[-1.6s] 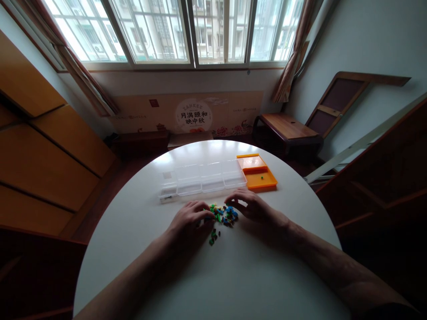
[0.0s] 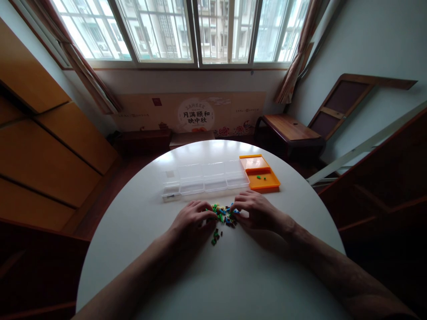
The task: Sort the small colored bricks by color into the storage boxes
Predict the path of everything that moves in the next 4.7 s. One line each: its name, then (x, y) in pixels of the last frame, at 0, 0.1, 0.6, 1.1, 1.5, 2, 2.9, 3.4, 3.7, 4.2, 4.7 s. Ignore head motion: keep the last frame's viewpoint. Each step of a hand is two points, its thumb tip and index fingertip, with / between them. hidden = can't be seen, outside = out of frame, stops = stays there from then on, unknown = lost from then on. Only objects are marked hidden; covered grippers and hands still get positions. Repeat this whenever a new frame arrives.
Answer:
small green brick: (231, 211) (231, 211) (251, 181) (263, 180) stops
small green brick: hidden hidden hidden hidden hidden (229, 212) (231, 205) (260, 174) stops
small green brick: hidden hidden hidden hidden hidden hidden hidden (213, 212) (213, 212) (221, 217) (224, 218)
right hand: (236, 214)/(234, 215) (235, 213)/(234, 214) (253, 183)/(253, 184) (238, 207)/(236, 208) (231, 218)/(228, 218) (231, 218)/(231, 216) (235, 206)/(232, 208) (260, 177)/(262, 175) (245, 191)/(244, 193) (225, 222)/(224, 219) (227, 222)/(225, 221)

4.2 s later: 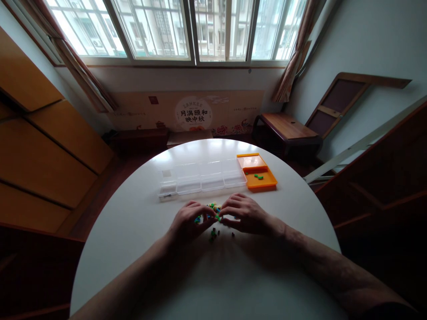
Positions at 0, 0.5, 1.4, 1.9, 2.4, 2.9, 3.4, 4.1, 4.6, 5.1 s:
small green brick: (218, 216) (220, 217) (243, 188) (246, 185) hidden hidden hidden hidden hidden hidden
small green brick: hidden hidden hidden (212, 213) (212, 209) (216, 218) (251, 176) hidden hidden hidden
left hand: (217, 219)/(213, 219) (218, 222)/(218, 220) (211, 217)/(211, 217) (212, 217)/(211, 217) (212, 216)/(211, 210) (217, 223)/(213, 219) (204, 216)/(205, 217) (206, 220)/(205, 222) (209, 218)/(209, 220) (210, 216)/(209, 217)
right hand: (222, 222)/(220, 219) (223, 221)/(222, 220) (247, 191)/(244, 190) (248, 186)/(247, 187) (237, 196)/(237, 197) (220, 223)/(218, 220) (253, 178)/(252, 179) (233, 202)/(232, 200) (220, 226)/(218, 215) (224, 224)/(221, 217)

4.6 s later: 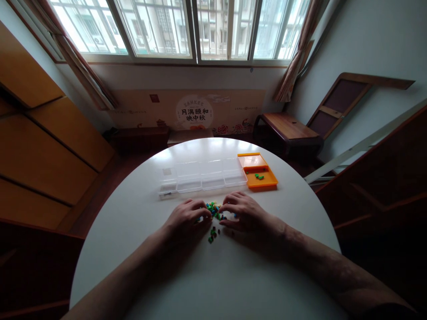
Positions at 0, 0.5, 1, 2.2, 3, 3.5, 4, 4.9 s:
small green brick: (218, 216) (222, 214) (224, 206) (259, 181) hidden hidden hidden hidden
small green brick: hidden hidden (210, 213) (216, 215) (255, 173) hidden hidden hidden
small green brick: (213, 233) (213, 233) (213, 233) (213, 233) (213, 233) (214, 232) (214, 230) (220, 215)
left hand: (209, 217)/(209, 218) (210, 214)/(209, 215) (210, 214)/(208, 216) (215, 219)/(213, 219) (210, 235)/(210, 233) (211, 235)/(213, 237) (212, 232)/(214, 233) (217, 218)/(215, 219)
right hand: (220, 225)/(218, 214) (224, 222)/(221, 216) (227, 208)/(226, 207) (220, 218)/(219, 218) (257, 175)/(256, 175) (244, 186)/(242, 187) (242, 188)/(240, 190) (222, 220)/(222, 216)

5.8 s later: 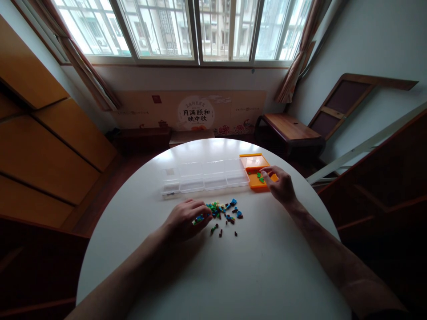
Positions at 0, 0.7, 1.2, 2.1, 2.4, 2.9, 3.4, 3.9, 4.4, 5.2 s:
small green brick: hidden (213, 222) (215, 217) (229, 209) (260, 174) hidden hidden hidden hidden hidden
small green brick: hidden (217, 226) (217, 226) (217, 226) (217, 226) (218, 224) (221, 215) (225, 215) (226, 213) (258, 176)
left hand: (210, 216)/(210, 217) (210, 231)/(213, 228) (213, 221)/(215, 221) (220, 220)/(221, 218) (216, 220)/(218, 219) (216, 226)/(216, 227) (220, 216)/(218, 217) (223, 219)/(223, 219) (220, 217)/(224, 214) (203, 217)/(199, 213)
right hand: (263, 172)/(263, 175) (248, 185)/(246, 187) (243, 190)/(240, 193) (232, 212)/(230, 213) (260, 176)/(260, 178) (257, 178)/(257, 181) (233, 211)/(232, 209) (227, 220)/(228, 219) (231, 215)/(231, 215) (259, 178)/(258, 178)

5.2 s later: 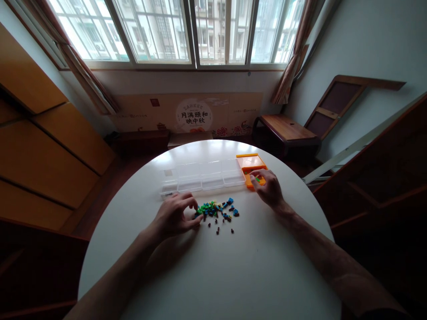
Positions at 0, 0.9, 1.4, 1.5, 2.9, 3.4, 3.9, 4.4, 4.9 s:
small green brick: (199, 212) (204, 206) (220, 211) (227, 204) hidden hidden hidden hidden hidden
small green brick: hidden hidden hidden hidden (196, 220) (196, 219) (209, 211) (219, 213) (220, 214)
left hand: (199, 215)/(195, 211) (203, 206)/(204, 208) (215, 214)/(217, 215) (212, 213)/(214, 213) (196, 226)/(192, 222) (196, 221)/(192, 221) (210, 214)/(208, 213) (215, 217)/(217, 216) (217, 217)/(219, 217)
right hand: (253, 176)/(251, 177) (228, 204)/(228, 202) (225, 213)/(223, 213) (229, 206)/(228, 207) (251, 178)/(251, 180) (251, 179)/(250, 181) (225, 212)/(224, 209) (222, 219)/(220, 218) (222, 219)/(221, 218)

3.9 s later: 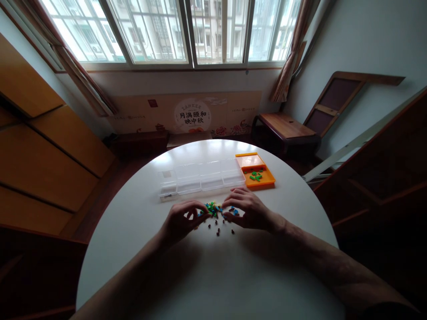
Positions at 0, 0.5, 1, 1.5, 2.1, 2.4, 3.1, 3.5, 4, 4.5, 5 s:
small green brick: (208, 212) (218, 214) (219, 215) (224, 208) (255, 174) hidden hidden hidden hidden hidden hidden
small green brick: hidden hidden hidden hidden hidden hidden hidden (202, 208) (209, 208) (219, 214) (241, 184)
left hand: (209, 216)/(207, 215) (215, 219)/(216, 218) (216, 219)/(218, 218) (211, 216)/(211, 217) (198, 212)/(199, 211) (200, 212)/(206, 210) (199, 212)/(202, 211) (201, 210)/(203, 210) (208, 211)/(210, 210) (219, 219)/(216, 218) (202, 209)/(203, 208)
right hand: (225, 214)/(223, 211) (221, 221)/(220, 220) (222, 221)/(221, 219) (226, 214)/(224, 212) (254, 175)/(256, 175) (250, 178)/(250, 180) (246, 181)/(246, 184) (245, 182)/(245, 185) (228, 207)/(225, 205) (222, 219)/(219, 215) (242, 186)/(240, 185)

